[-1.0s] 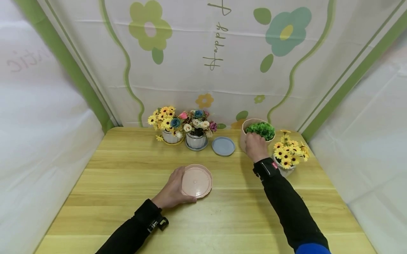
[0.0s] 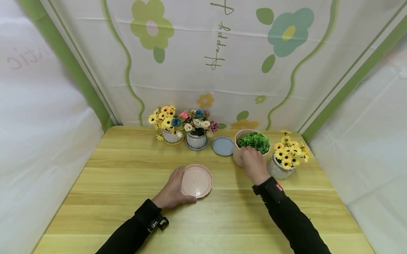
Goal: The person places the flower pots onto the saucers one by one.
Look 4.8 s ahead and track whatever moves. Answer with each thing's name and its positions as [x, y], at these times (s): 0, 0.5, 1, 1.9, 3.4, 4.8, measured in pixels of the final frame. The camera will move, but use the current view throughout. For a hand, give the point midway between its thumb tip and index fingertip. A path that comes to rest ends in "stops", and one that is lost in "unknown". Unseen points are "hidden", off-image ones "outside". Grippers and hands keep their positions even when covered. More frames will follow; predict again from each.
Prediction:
pink saucer: [196, 181] [197, 181] [196, 181] hidden [196, 196] [179, 184]
pink pot with green plant: [251, 146] [244, 153] [233, 156] [197, 165] [195, 172] [178, 162]
left hand: [192, 184] [192, 184] [191, 184] [192, 181] [187, 178] [172, 169]
right hand: [242, 157] [237, 167] [226, 171] [195, 186] [211, 178] [187, 170]

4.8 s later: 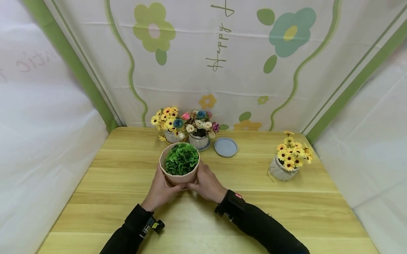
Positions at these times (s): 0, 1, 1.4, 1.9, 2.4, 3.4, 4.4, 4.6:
pink saucer: [181, 185] [164, 174] [162, 170] stops
pink pot with green plant: [180, 163] [162, 152] [158, 149] stops
left hand: [174, 170] [158, 159] [155, 154] [152, 153] [151, 159] [198, 168] [224, 148] [226, 146]
right hand: [189, 171] [172, 160] [169, 157] [168, 155] [168, 158] [240, 172] [289, 163] [287, 159]

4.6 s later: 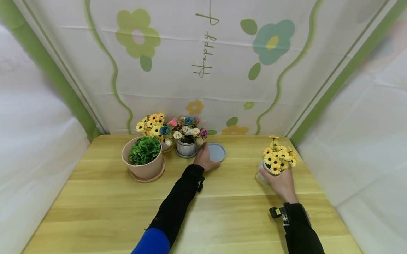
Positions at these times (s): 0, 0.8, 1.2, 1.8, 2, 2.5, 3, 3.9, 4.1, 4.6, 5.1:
blue saucer: [216, 152] [216, 154] [215, 157] [209, 166] [207, 169] [202, 179] [199, 188] stops
white pot with yellow daisies: [277, 162] [277, 162] [277, 162] [277, 162] [277, 163] [276, 162] [275, 163] [254, 167] [247, 168] [235, 170] [225, 169]
left hand: [214, 152] [213, 153] [212, 156] [205, 165] [204, 168] [199, 179] [196, 189] stops
right hand: [274, 163] [272, 162] [273, 162] [273, 163] [273, 163] [273, 163] [272, 163] [251, 169] [244, 170] [231, 174] [221, 172]

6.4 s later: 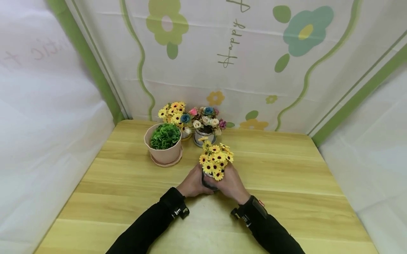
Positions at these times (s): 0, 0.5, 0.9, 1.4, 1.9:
blue saucer: [209, 185] [214, 186] [213, 184] [207, 174] [202, 167]
white pot with yellow daisies: [215, 164] [215, 166] [215, 163] [208, 154] [202, 147]
left hand: [213, 177] [211, 173] [210, 172] [203, 163] [197, 154]
right hand: [207, 170] [215, 174] [216, 172] [210, 161] [204, 153]

